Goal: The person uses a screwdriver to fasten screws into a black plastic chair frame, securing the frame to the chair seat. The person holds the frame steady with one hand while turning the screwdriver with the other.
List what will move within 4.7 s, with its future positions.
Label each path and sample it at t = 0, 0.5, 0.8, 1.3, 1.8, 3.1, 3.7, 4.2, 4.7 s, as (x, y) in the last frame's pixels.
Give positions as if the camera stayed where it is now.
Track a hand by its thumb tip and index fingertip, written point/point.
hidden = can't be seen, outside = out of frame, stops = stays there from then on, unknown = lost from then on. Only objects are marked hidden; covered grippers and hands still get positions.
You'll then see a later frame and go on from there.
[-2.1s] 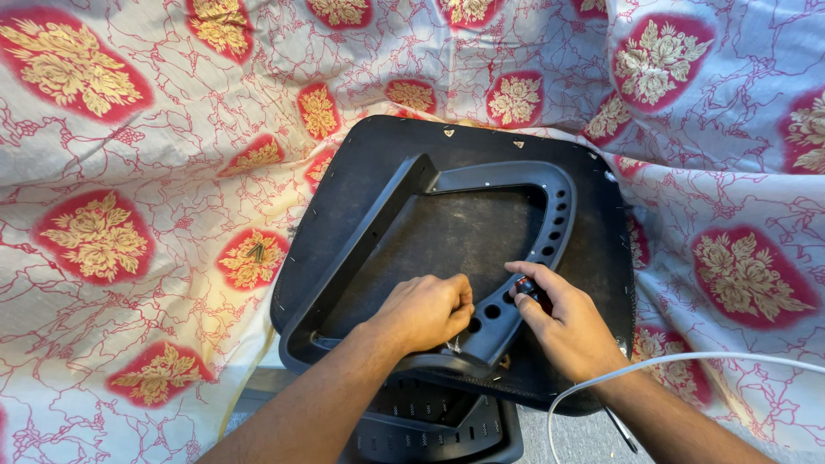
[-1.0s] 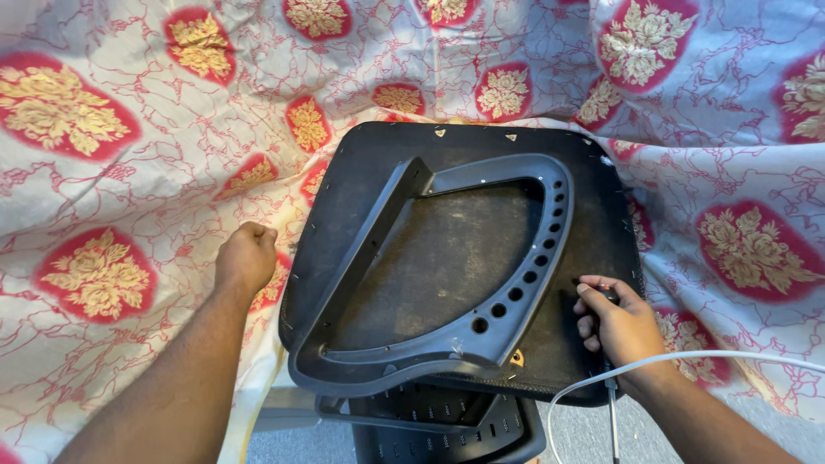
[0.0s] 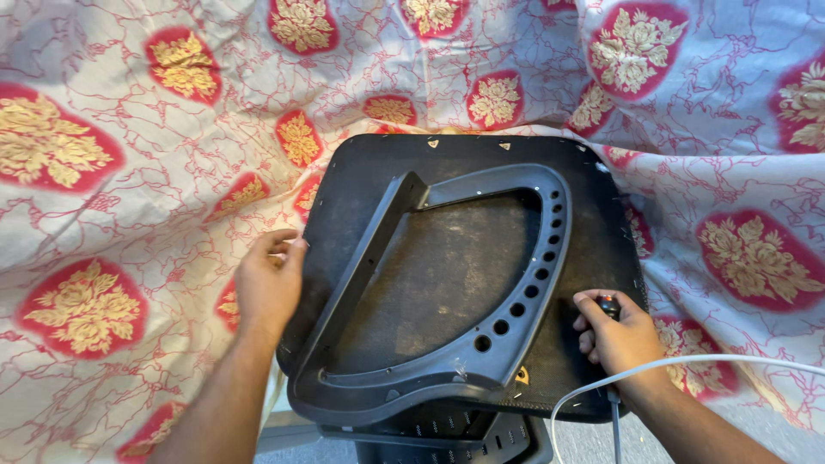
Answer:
black plastic chair armrest frame: (436, 290) (435, 284) (432, 280) (436, 266) (435, 265) (414, 272) stops
screwdriver with dark red and black handle: (608, 333) (605, 330) (605, 331) (614, 365) (615, 256) (517, 265) (479, 274) (477, 270) (487, 270)
left hand: (302, 245)/(294, 236) (536, 355)/(493, 301) (533, 355)/(502, 295) (435, 377)/(462, 317) (535, 365)/(495, 326) (534, 353)/(485, 338) stops
right hand: (581, 298)/(581, 301) (573, 295)/(578, 301) (574, 294)/(577, 300) (600, 328)/(587, 316) (634, 244)/(643, 189) (503, 258)/(526, 214) (471, 265)/(450, 222) (467, 272)/(451, 220) (473, 266)/(464, 217)

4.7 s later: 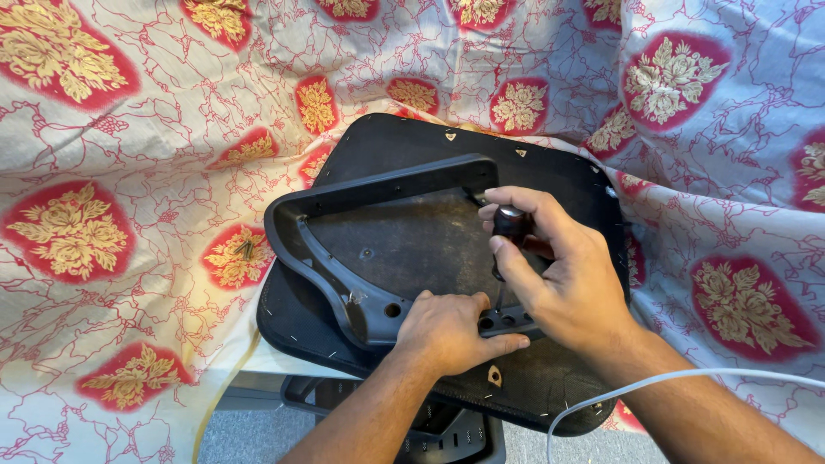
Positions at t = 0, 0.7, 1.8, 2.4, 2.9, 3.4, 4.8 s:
left hand: (530, 350)/(477, 332) (527, 348)/(484, 316) stops
right hand: (493, 246)/(494, 195) (495, 238)/(506, 186) (506, 238)/(507, 195) (509, 235)/(515, 184) (516, 234)/(511, 186) (505, 232)/(508, 188) (483, 251)/(489, 201)

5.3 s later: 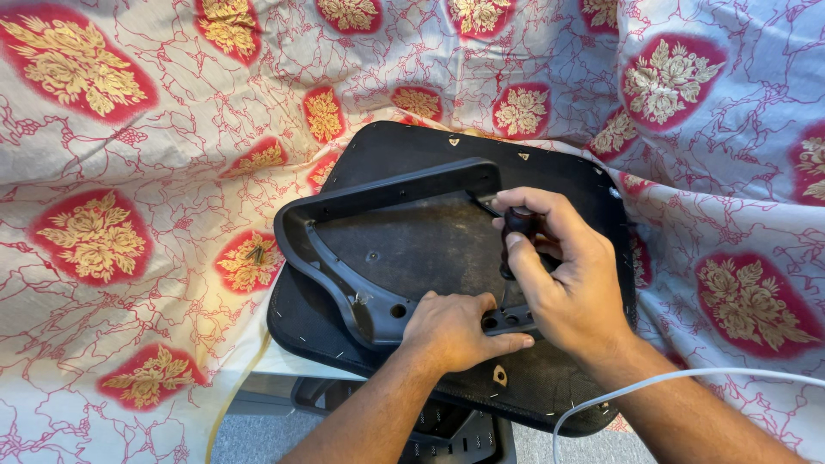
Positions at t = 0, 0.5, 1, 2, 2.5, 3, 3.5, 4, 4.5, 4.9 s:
black plastic chair armrest frame: (424, 255) (423, 254) (422, 253) (442, 252) (449, 254) (451, 253) (449, 252) (448, 251) (457, 255) (474, 254)
screwdriver with dark red and black handle: (513, 253) (515, 252) (528, 248) (611, 309) (598, 308) (597, 306) (599, 305) (607, 304) (610, 319) (606, 350)
left hand: (534, 350)/(490, 318) (533, 350)/(488, 319) (533, 347)/(489, 314) (505, 314)/(504, 306) (515, 312)/(508, 309) (511, 299)/(501, 297) (252, 193)/(251, 203) (290, 234)/(285, 230) (302, 224)/(274, 219) (364, 247)/(319, 215)
right hand: (504, 238)/(502, 197) (500, 245)/(510, 200) (522, 239)/(529, 192) (582, 301)/(596, 264) (548, 317)/(580, 266) (547, 313)/(580, 264) (549, 309)/(580, 264) (563, 308)/(589, 264) (568, 325)/(585, 279) (569, 356)/(583, 305)

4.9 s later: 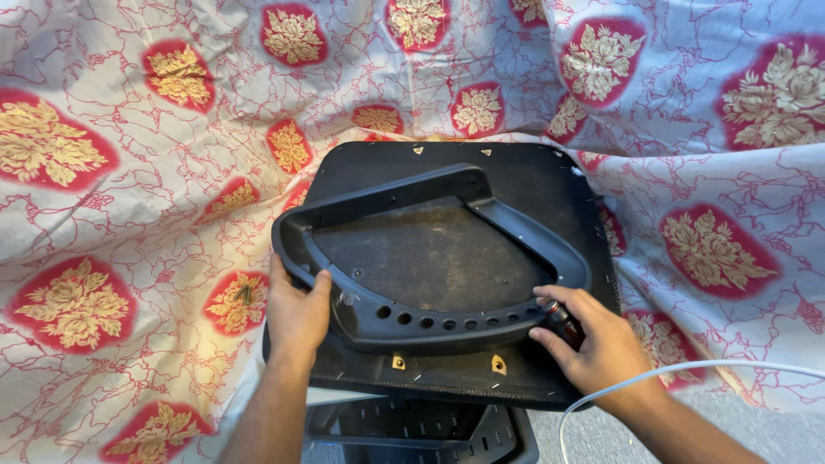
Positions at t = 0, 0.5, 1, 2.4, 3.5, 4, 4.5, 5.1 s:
black plastic chair armrest frame: (432, 258) (412, 264) (398, 268) (360, 276) stops
screwdriver with dark red and black handle: (567, 326) (485, 401) (555, 286) (470, 307) stops
left hand: (327, 270)/(280, 246) (312, 206)/(295, 188) (464, 345)/(445, 297) (461, 413)/(440, 365) stops
right hand: (534, 338)/(540, 288) (465, 416)/(446, 369) (553, 260)/(547, 213) (471, 299)/(470, 243) (467, 321)/(461, 256) (472, 316)/(476, 249) (467, 323)/(470, 259) (474, 314)/(466, 263)

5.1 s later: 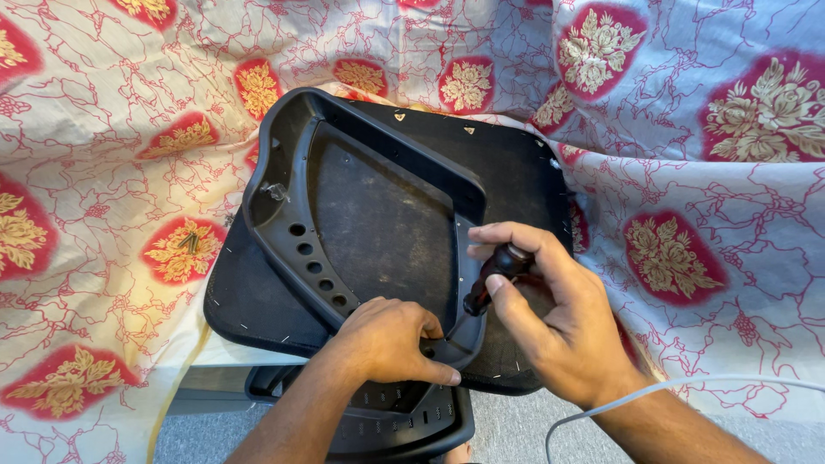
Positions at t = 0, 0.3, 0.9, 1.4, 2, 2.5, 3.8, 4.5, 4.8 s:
screwdriver with dark red and black handle: (487, 286) (475, 285) (470, 285) (472, 274) (478, 273) (467, 276) (479, 270) (470, 265) (474, 265)
left hand: (452, 386)/(429, 340) (453, 385)/(436, 337) (460, 321)/(474, 301) (473, 320)/(470, 292) (479, 318)/(483, 290) (475, 314)/(465, 291) (486, 307)/(471, 274) (478, 302)/(459, 278) (482, 305)/(467, 280)
right hand: (489, 288)/(487, 234) (478, 291)/(473, 228) (480, 291)/(459, 235) (476, 278)/(469, 225) (480, 278)/(475, 221) (474, 279)/(458, 228) (477, 262)/(476, 206) (478, 259)/(468, 207) (482, 258)/(477, 206)

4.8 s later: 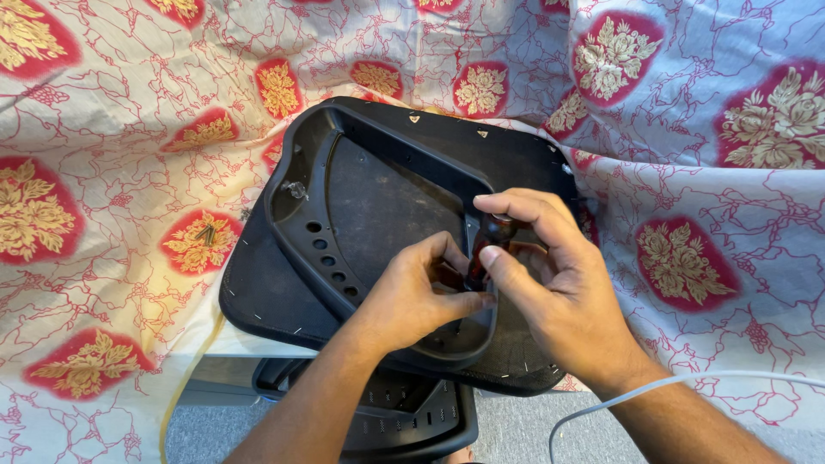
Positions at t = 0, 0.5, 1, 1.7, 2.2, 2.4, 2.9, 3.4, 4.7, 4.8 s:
screwdriver with dark red and black handle: (481, 264) (495, 253) (504, 261) (506, 266) (501, 269) (495, 267) (499, 269) (491, 267) (498, 275) (493, 276)
left hand: (487, 304)/(473, 280) (495, 294)/(494, 265) (499, 308)/(482, 281) (501, 314)/(493, 294) (498, 308)/(510, 280) (499, 316)/(508, 253) (493, 315)/(498, 269) (490, 326)/(481, 245) (463, 376)/(444, 328) (464, 375)/(446, 327)
right hand: (490, 257)/(486, 205) (489, 262)/(503, 188) (498, 252)/(506, 192) (498, 255)/(503, 205) (498, 259)/(500, 206) (492, 262)/(495, 210) (488, 269)/(497, 207) (489, 269)/(492, 214) (494, 273)/(499, 218) (483, 276)/(494, 221)

